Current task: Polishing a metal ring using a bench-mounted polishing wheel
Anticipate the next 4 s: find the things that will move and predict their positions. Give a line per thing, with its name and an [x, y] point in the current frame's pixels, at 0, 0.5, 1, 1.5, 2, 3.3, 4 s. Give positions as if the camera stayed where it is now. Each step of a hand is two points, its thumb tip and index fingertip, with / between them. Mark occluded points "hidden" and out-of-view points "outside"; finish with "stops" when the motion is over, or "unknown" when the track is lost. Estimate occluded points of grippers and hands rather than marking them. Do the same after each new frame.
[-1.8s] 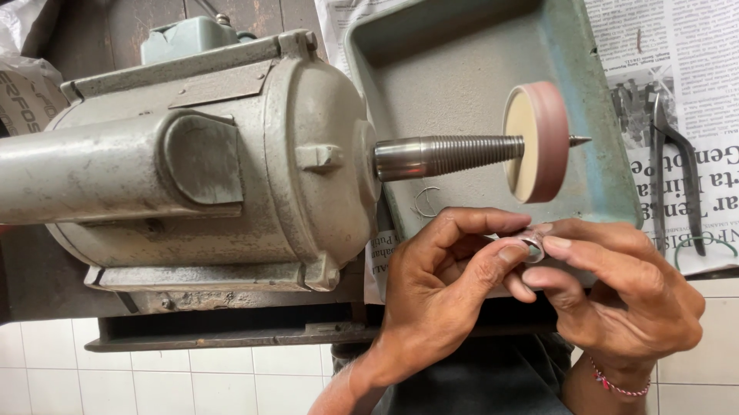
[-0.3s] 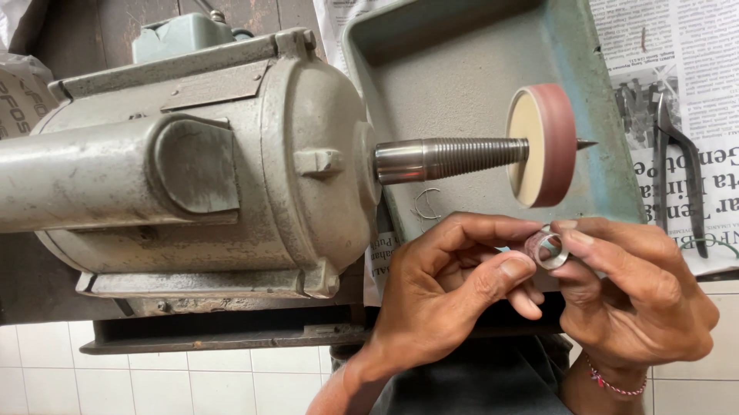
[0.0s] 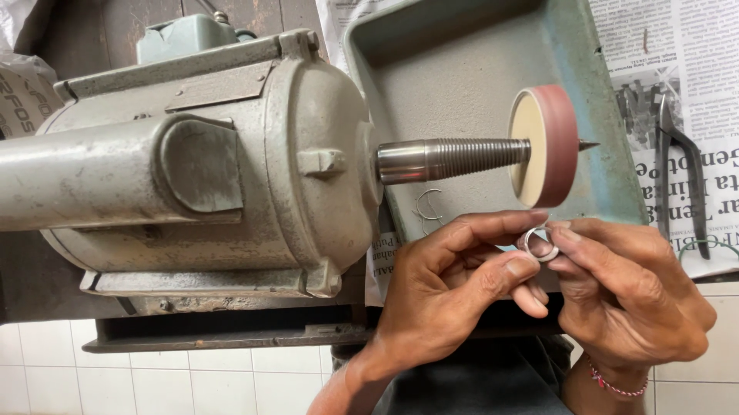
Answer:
silver metal ring: [539, 243] [543, 231] [540, 217] [542, 213] hidden [593, 256] [560, 254]
left hand: [531, 264]/[540, 217] [532, 256]/[532, 220] [529, 230]/[525, 204] [530, 223]/[534, 197] [526, 210]/[537, 190] [583, 277]/[606, 231] [557, 282]/[554, 234]
right hand: [570, 253]/[571, 238] [571, 252]/[565, 238] [577, 226]/[579, 211] [564, 208]/[578, 207] [554, 194]/[568, 195] [607, 272]/[612, 240] [577, 266]/[594, 272]

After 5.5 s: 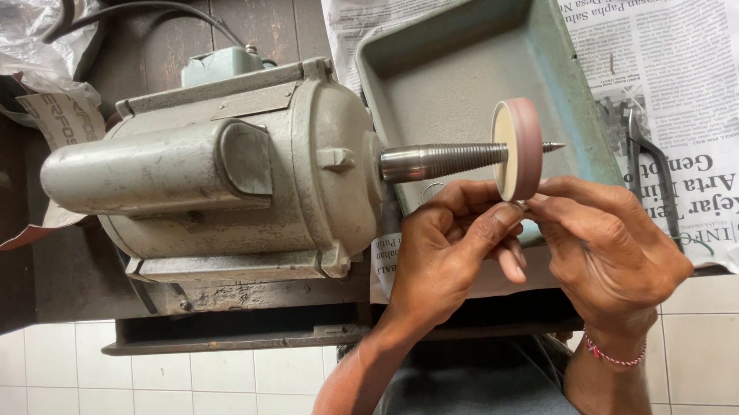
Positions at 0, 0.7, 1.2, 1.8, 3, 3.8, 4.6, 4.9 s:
silver metal ring: [520, 206] [520, 204] [540, 230] [521, 210] [527, 203] [527, 216] [521, 207] [523, 205]
left hand: [512, 208]/[517, 199] [513, 200]/[524, 189] [529, 252]/[527, 219] [526, 225]/[518, 202] [527, 210]/[525, 205] [530, 244]/[508, 212] [518, 216]/[523, 206] [517, 209]/[522, 203]
right hand: [533, 200]/[541, 202] [530, 190]/[537, 194] [561, 234]/[559, 242] [550, 207]/[546, 211] [542, 196]/[545, 196] [554, 230]/[545, 222] [544, 202]/[543, 203] [539, 197]/[542, 196]

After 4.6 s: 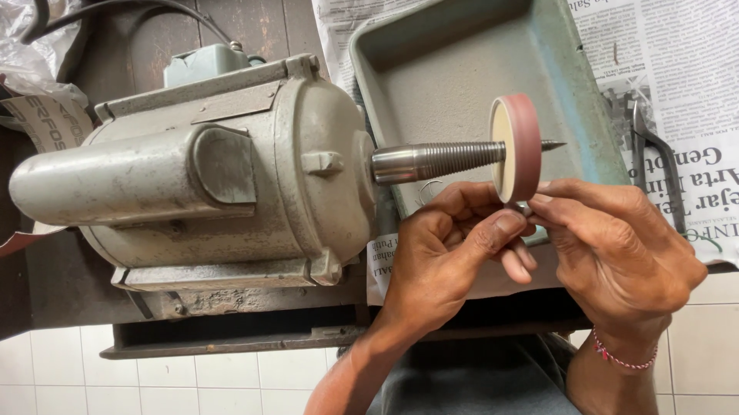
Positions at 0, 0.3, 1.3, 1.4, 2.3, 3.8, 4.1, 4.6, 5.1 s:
left hand: [517, 218]/[522, 207] [515, 210]/[522, 203] [524, 226]/[516, 204] [525, 225]/[521, 205] [518, 208]/[523, 203] [522, 232]/[511, 207] [521, 220]/[517, 203] [520, 210]/[517, 196] [528, 235]/[531, 207]
right hand: [544, 203]/[543, 204] [539, 197]/[543, 197] [527, 234]/[550, 210] [516, 249]/[548, 210] [541, 193]/[542, 193] [538, 230]/[550, 206] [546, 203]/[548, 200] [541, 194]/[544, 194] [563, 226]/[555, 218]

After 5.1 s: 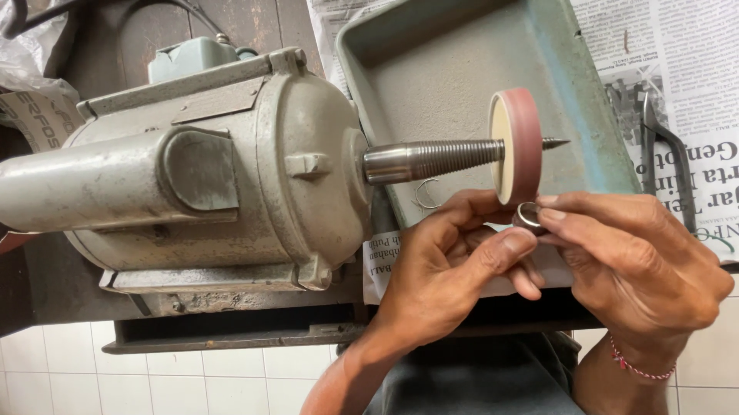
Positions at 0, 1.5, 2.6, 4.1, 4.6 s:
left hand: [528, 240]/[532, 209] [524, 214]/[523, 193] [531, 222]/[531, 203] [522, 213]/[524, 194] [521, 212]/[524, 190]
right hand: [565, 230]/[557, 221] [549, 189]/[550, 195] [545, 206]/[554, 202] [549, 186]/[552, 197] [545, 184]/[549, 192]

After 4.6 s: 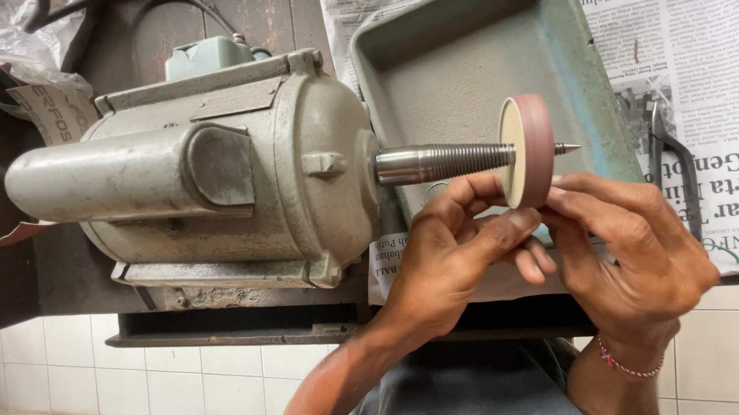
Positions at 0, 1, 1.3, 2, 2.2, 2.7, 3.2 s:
left hand: [531, 215]/[534, 194] [531, 251]/[521, 223] [530, 238]/[525, 212] [525, 225]/[525, 206] [519, 218]/[526, 199] [534, 259]/[522, 225] [529, 236]/[524, 213]
right hand: [554, 189]/[558, 197] [561, 240]/[562, 228] [549, 234]/[556, 216] [544, 208]/[553, 207] [543, 195]/[552, 203] [558, 238]/[559, 233] [543, 228]/[556, 218]

